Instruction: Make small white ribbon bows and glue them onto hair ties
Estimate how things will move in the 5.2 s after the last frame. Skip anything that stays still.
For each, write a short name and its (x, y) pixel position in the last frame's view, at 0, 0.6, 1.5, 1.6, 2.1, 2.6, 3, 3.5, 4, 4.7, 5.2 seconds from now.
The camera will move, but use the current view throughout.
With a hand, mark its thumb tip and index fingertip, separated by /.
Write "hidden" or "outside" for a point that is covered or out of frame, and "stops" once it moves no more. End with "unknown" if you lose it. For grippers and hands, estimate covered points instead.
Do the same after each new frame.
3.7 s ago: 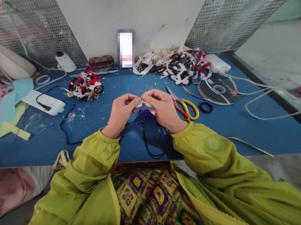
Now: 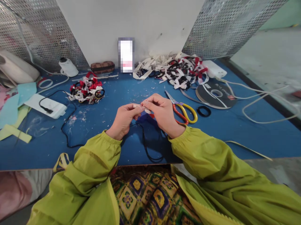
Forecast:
small white ribbon bow: (144, 109) (143, 107) (142, 107) (143, 107) (139, 108) (140, 106) (140, 103) (138, 102) (137, 99) (136, 110) (137, 110)
left hand: (147, 106)/(142, 111) (144, 106)/(142, 107) (141, 105)/(141, 108) (141, 105)/(139, 109) (140, 102)/(137, 106) (140, 103)/(137, 108) (139, 98)/(139, 106) (146, 109)/(145, 111) (137, 98)/(136, 104) (137, 109)/(134, 119) (136, 109)/(133, 119)
right hand: (143, 103)/(144, 106) (143, 98)/(141, 102) (139, 102)/(144, 107) (139, 102)/(144, 108) (137, 103)/(142, 108) (139, 105)/(142, 107) (140, 104)/(142, 106) (140, 104)/(140, 106) (140, 99)/(140, 98) (138, 114)/(147, 119) (140, 113)/(147, 119)

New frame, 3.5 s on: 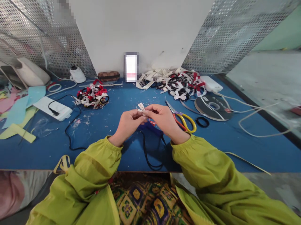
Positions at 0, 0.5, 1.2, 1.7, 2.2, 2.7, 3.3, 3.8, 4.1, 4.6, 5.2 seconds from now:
small white ribbon bow: (142, 109) (142, 107) (140, 116) (141, 117) (142, 116) (140, 119) (136, 116) (138, 117) (137, 118) (137, 115) (139, 118)
left hand: (149, 116)/(148, 118) (141, 105)/(140, 111) (141, 116)/(137, 124) (140, 116)/(136, 125) (138, 110)/(141, 123) (145, 118)/(140, 124) (139, 112)/(135, 121) (143, 116)/(137, 124) (142, 115)/(137, 124) (139, 114)/(134, 121) (142, 116)/(137, 124)
right hand: (143, 111)/(143, 113) (145, 107)/(144, 105) (142, 120)/(150, 125) (143, 120)/(150, 125) (143, 117)/(149, 123) (143, 119)/(147, 126) (140, 119)/(144, 124) (142, 122)/(146, 129) (143, 120)/(145, 127) (142, 122)/(143, 126) (141, 122)/(144, 131)

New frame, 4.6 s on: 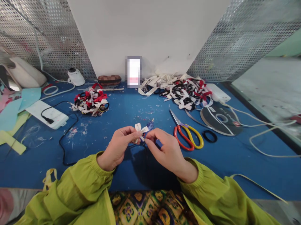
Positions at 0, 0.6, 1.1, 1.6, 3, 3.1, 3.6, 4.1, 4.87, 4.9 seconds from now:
small white ribbon bow: (142, 131) (143, 134) (144, 135) (142, 137) (143, 134) (143, 135) (147, 140) (149, 137) stops
left hand: (144, 131)/(138, 138) (147, 134)/(140, 141) (146, 135)/(140, 141) (148, 137)/(138, 144) (146, 135)/(141, 141) (146, 137)/(140, 142) (150, 139)/(144, 143) (150, 137)/(149, 138) (146, 136)/(143, 141) (146, 135)/(143, 139)
right hand: (146, 138)/(148, 144) (145, 139)/(148, 149) (142, 139)/(145, 132) (143, 144)/(143, 149) (143, 142)/(144, 149) (143, 144)/(142, 149) (147, 136)/(145, 136) (154, 132)/(153, 135) (147, 136)/(147, 139) (148, 135)/(148, 138)

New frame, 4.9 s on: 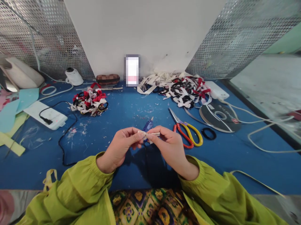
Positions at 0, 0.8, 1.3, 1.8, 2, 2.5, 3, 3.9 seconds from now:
left hand: (146, 134)/(143, 138) (146, 136)/(147, 136) (145, 136)/(149, 138) (143, 135)/(148, 136) (143, 136)/(148, 139) (143, 134)/(146, 138) (142, 135)/(147, 138) (142, 135)/(142, 140)

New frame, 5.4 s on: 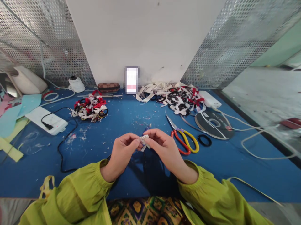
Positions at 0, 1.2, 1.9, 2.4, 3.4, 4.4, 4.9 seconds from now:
left hand: (142, 139)/(142, 143) (145, 139)/(145, 145) (145, 138)/(143, 141) (145, 137)/(143, 140) (144, 141)/(141, 137) (144, 140)/(144, 142) (143, 139)/(143, 142)
right hand: (145, 137)/(145, 136) (143, 139)/(142, 140) (141, 141)/(144, 141) (144, 139)/(147, 134) (148, 136)/(150, 139) (148, 137)/(149, 143) (150, 138)/(150, 144)

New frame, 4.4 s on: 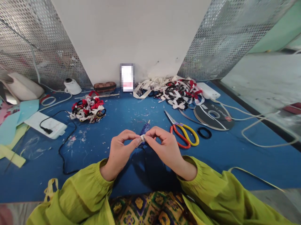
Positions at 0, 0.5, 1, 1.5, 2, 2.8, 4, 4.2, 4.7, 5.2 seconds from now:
small white ribbon bow: (143, 139) (142, 139) (142, 140) (142, 141) (142, 141) (138, 142) (135, 142) (137, 142) (138, 141) (136, 144)
left hand: (141, 139)/(142, 141) (140, 137)/(141, 140) (140, 136)/(140, 140) (143, 137)/(141, 140) (143, 138)/(140, 138) (141, 135)/(139, 138) (137, 133)/(136, 136) (138, 135)/(137, 138) (139, 132)/(138, 135) (142, 138)/(141, 142)
right hand: (145, 135)/(147, 141) (148, 136)/(148, 142) (145, 136)/(146, 140) (144, 137)/(145, 141) (141, 136)/(144, 140) (145, 135)/(144, 139) (144, 138)/(141, 144) (141, 138)/(141, 142) (144, 138)/(145, 145) (141, 146)/(139, 153)

